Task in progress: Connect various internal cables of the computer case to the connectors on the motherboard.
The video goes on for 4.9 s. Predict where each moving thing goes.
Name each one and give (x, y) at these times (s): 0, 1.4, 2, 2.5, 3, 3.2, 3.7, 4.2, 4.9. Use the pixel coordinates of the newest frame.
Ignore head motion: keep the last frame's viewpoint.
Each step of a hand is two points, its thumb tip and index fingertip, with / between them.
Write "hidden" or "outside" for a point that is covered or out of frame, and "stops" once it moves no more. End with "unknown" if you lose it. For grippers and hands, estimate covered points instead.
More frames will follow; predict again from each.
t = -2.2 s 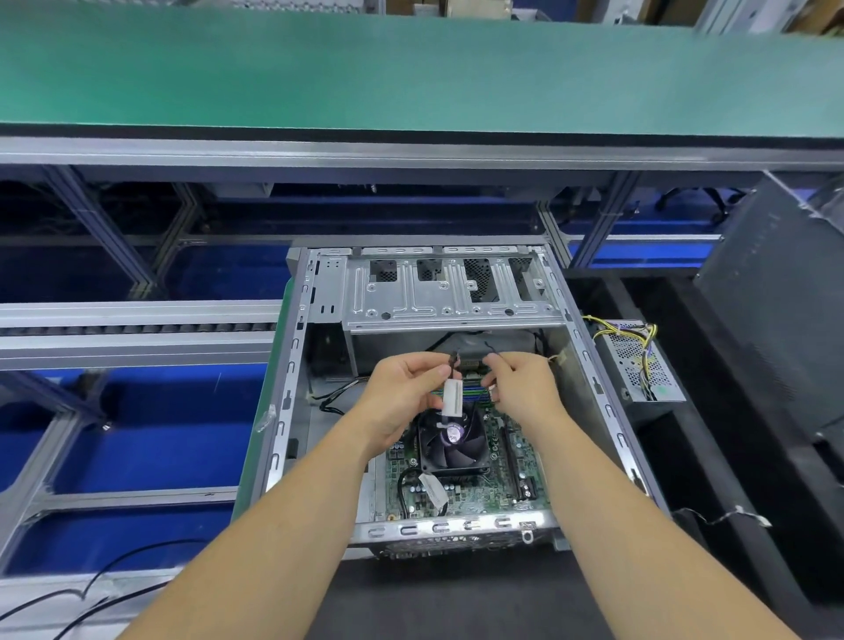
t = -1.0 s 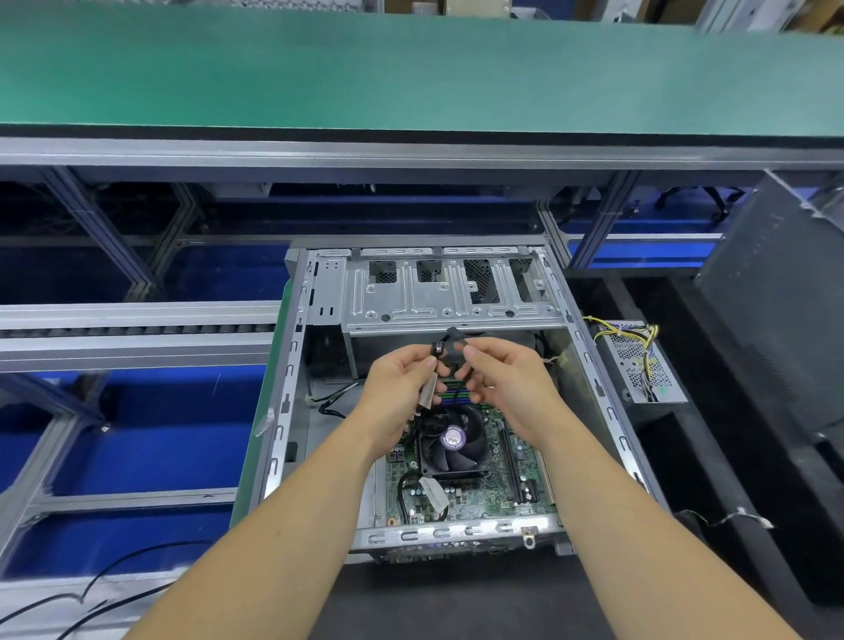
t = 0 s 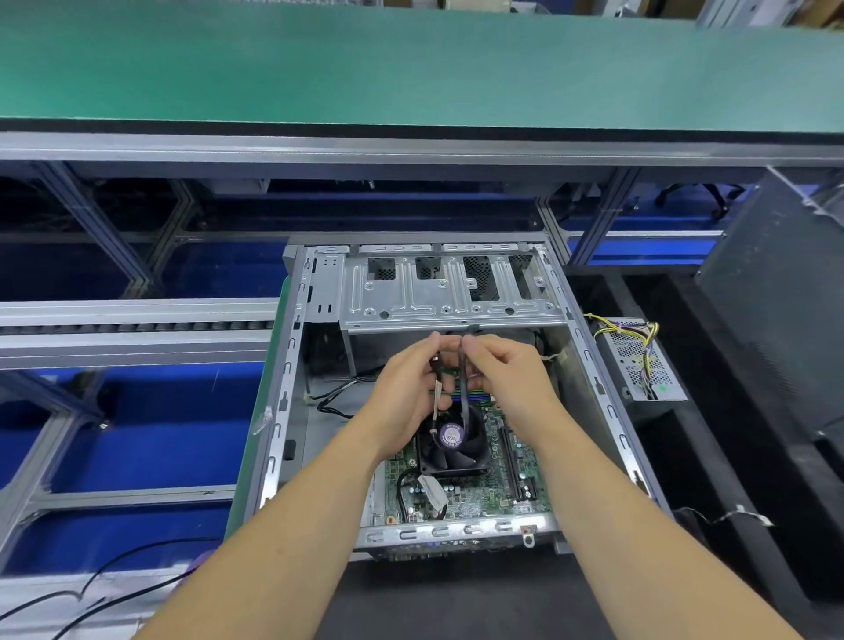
black data cable with white label: (455, 356) (462, 330) (477, 359) (482, 358) (483, 364) (482, 364) (482, 371) (501, 396) (513, 422)
left hand: (442, 338)/(467, 349) (401, 348)/(391, 344) (442, 366)/(439, 375) (452, 369)/(450, 380) (444, 373)/(446, 377) (442, 374)/(443, 376) (446, 379)/(450, 379) (471, 392)/(462, 395) (480, 437)/(487, 434)
right hand: (460, 343)/(446, 344) (515, 358)/(522, 388) (517, 384)/(522, 384) (520, 386)/(524, 391) (534, 389)/(519, 386) (532, 387)/(518, 386) (524, 358)/(517, 361) (531, 382)/(538, 390) (535, 378)/(528, 383)

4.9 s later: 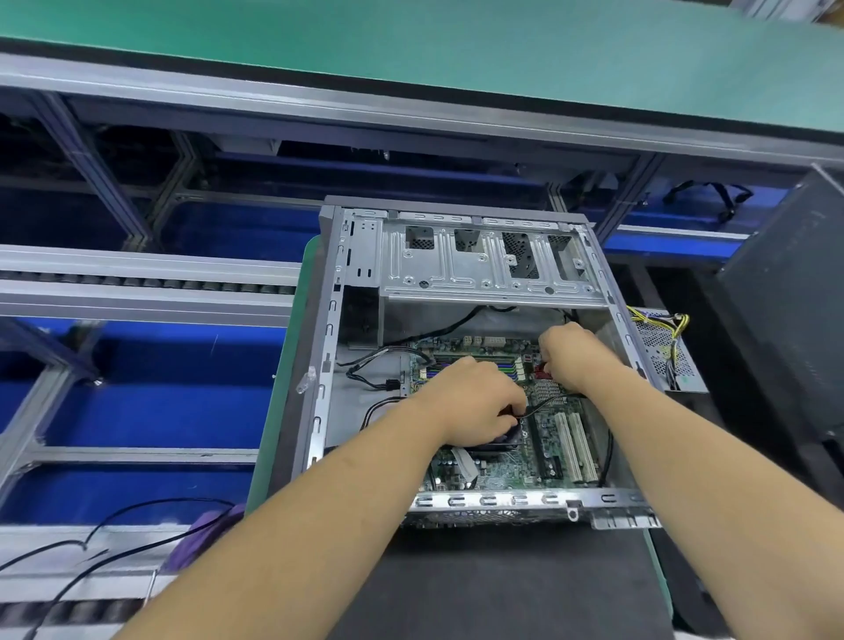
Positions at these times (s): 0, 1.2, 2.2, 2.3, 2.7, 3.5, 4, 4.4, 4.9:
black data cable with white label: (542, 402) (540, 407) (539, 408) (538, 409) (538, 409) (517, 353) (496, 347) (517, 342) (627, 349)
black multi-connector power cable: (372, 363) (372, 363) (372, 363) (372, 363) (372, 363) (372, 363) (438, 343) (383, 367) (421, 396)
left hand: (513, 414)/(519, 412) (515, 410)/(515, 409) (513, 409)/(514, 412) (513, 410)/(513, 412) (514, 407)/(513, 409) (508, 374)/(505, 364) (458, 318)/(477, 311) (419, 398)/(431, 368) (439, 385)/(434, 385)
right hand: (562, 361)/(555, 366) (560, 372)/(551, 373) (570, 365)/(554, 369) (568, 366)/(552, 369) (564, 369)/(549, 373) (526, 337)/(542, 363) (505, 349)/(506, 356) (507, 344)/(535, 359) (622, 310)/(627, 335)

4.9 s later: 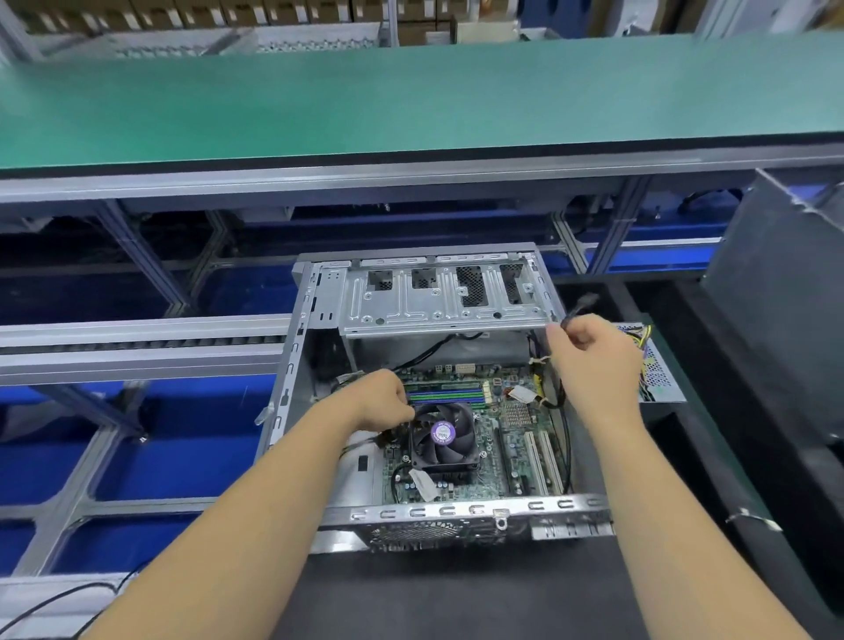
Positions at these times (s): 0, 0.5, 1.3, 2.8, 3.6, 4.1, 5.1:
black data cable with white label: (558, 363) hidden hidden (532, 391) (532, 391) (532, 391) hidden
black multi-connector power cable: (389, 425) (430, 346) (408, 257) (375, 288) (384, 279) (391, 284) (428, 370)
left hand: (401, 413)/(390, 412) (427, 324)/(432, 341) (368, 259)/(370, 260) (336, 292)/(342, 280) (418, 278)/(388, 270) (430, 278)/(435, 272) (430, 377)/(423, 390)
right hand: (552, 327)/(560, 350) (496, 350)/(478, 344) (490, 326)/(489, 303) (410, 396)/(405, 358) (423, 366)/(426, 371) (436, 349)/(422, 364) (458, 362)/(440, 364)

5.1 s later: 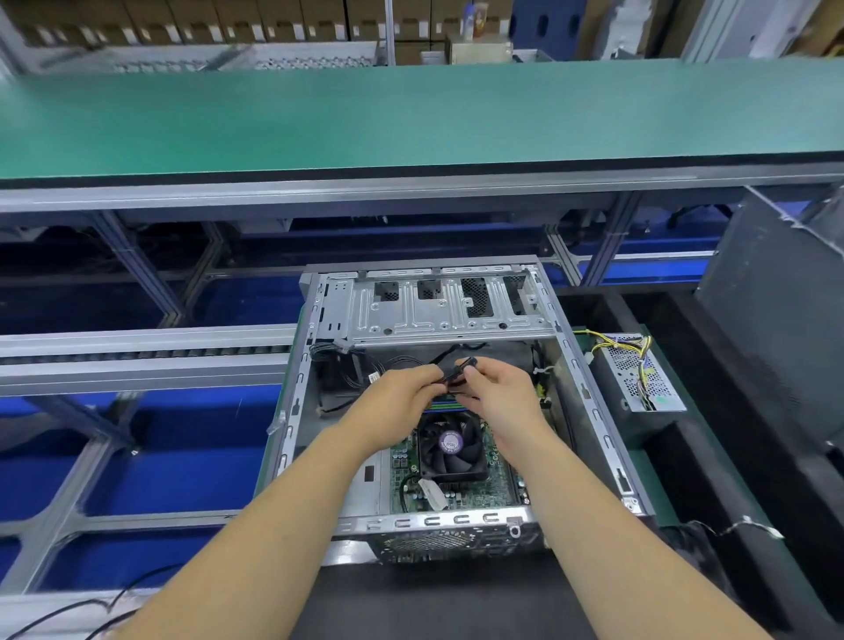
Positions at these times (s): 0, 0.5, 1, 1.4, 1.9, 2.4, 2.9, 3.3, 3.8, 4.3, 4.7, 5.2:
black multi-connector power cable: (435, 380) (436, 378) (443, 385) (434, 386) (435, 391) (432, 390) (429, 390) (434, 382) (429, 378) (425, 388) (411, 383) (418, 390)
left hand: (438, 386)/(432, 399) (444, 393)/(431, 409) (416, 376)/(410, 392) (414, 371)/(409, 391) (407, 375)/(407, 394) (405, 375)/(404, 395) (402, 379)/(405, 397) (418, 379)/(431, 394) (425, 377)/(420, 392) (427, 397)/(421, 403) (373, 373)/(377, 373) (390, 387)/(396, 385)
right hand: (466, 372)/(449, 373) (464, 368)/(450, 377) (484, 387)/(485, 390) (472, 377)/(472, 383) (491, 371)/(477, 369) (479, 372)/(487, 386) (467, 369)/(461, 367) (452, 375)/(446, 371) (433, 391)/(423, 370) (431, 388)/(424, 383) (487, 377)/(485, 389) (471, 382)/(442, 372)

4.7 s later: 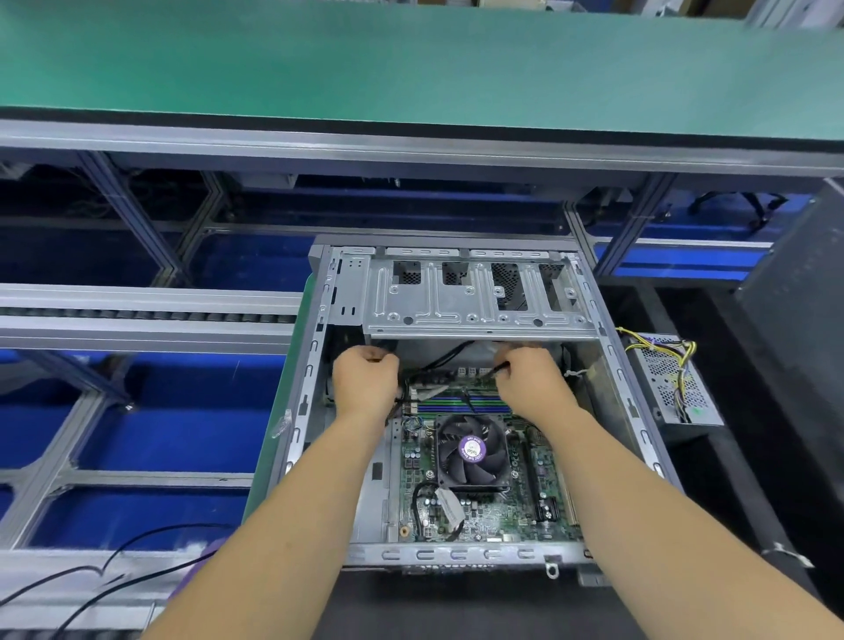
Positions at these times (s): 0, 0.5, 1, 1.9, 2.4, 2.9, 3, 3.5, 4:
black multi-connector power cable: (429, 373) (435, 381) (434, 372) (436, 385) (439, 389) stops
left hand: (388, 360)/(392, 362) (406, 378)/(413, 376) stops
right hand: (511, 372)/(508, 385) (490, 375)/(461, 362) (465, 356)/(469, 355) (483, 365)/(469, 362) (488, 367)/(467, 361) (496, 369)/(472, 362) (495, 370)/(471, 363) (493, 362)/(482, 359) (489, 370)/(471, 369)

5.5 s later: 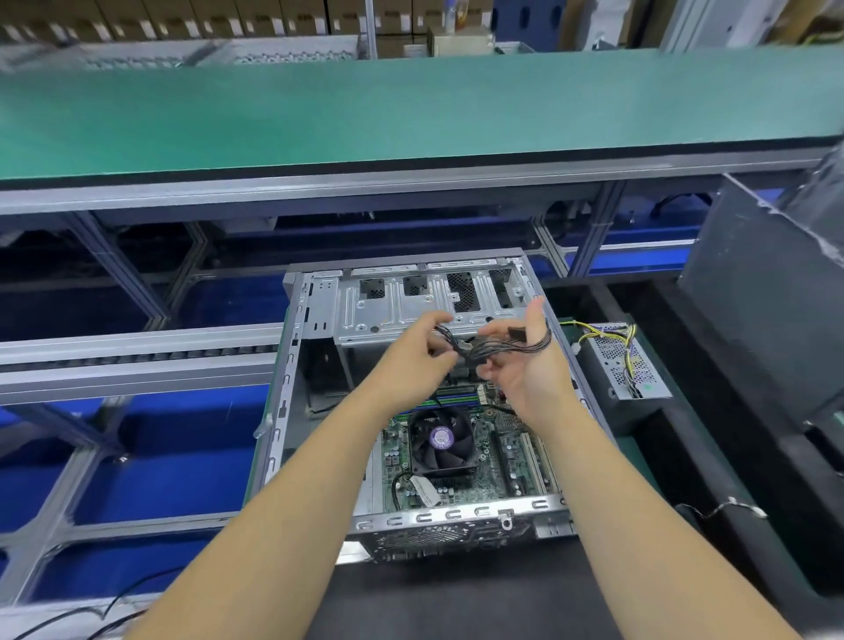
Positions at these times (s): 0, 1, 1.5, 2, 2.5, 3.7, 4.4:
black multi-connector power cable: (485, 347) (471, 350) (448, 376) (434, 364) (450, 320) (496, 349) (575, 335)
left hand: (455, 350)/(458, 319) (441, 328)/(449, 320) (457, 372)/(448, 383) (416, 341)/(419, 337) (425, 319)/(399, 360) (461, 359)/(491, 311) (568, 350)/(576, 330)
right hand: (530, 298)/(480, 340) (515, 311)/(486, 336) (444, 395)/(446, 378) (448, 384)/(451, 361) (487, 334)/(473, 334) (494, 325)/(488, 346) (531, 323)/(519, 326)

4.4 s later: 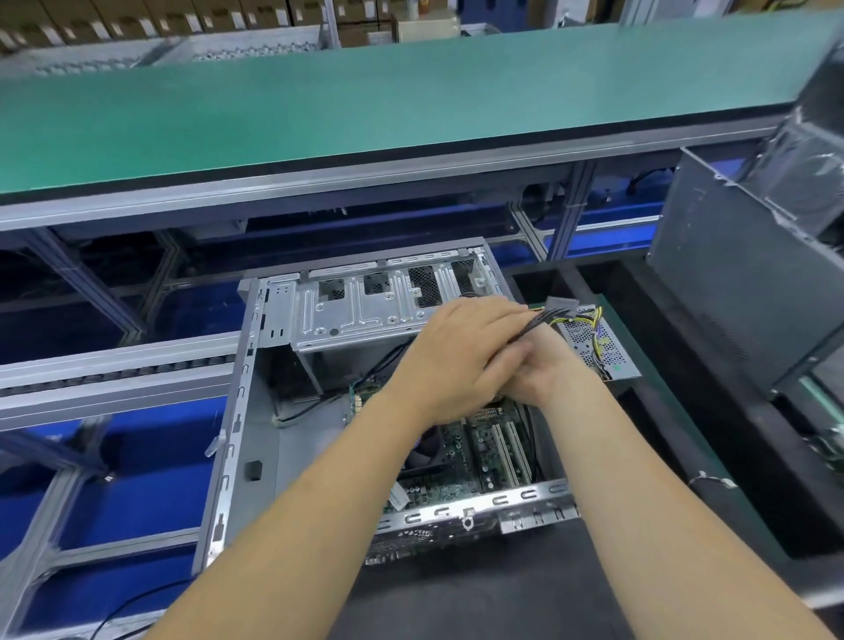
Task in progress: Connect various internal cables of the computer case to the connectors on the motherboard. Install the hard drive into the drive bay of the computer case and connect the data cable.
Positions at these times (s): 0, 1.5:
black multi-connector power cable: (534, 323) (478, 349)
left hand: (521, 342)/(530, 319) (787, 436)/(781, 423)
right hand: (489, 315)/(475, 319) outside

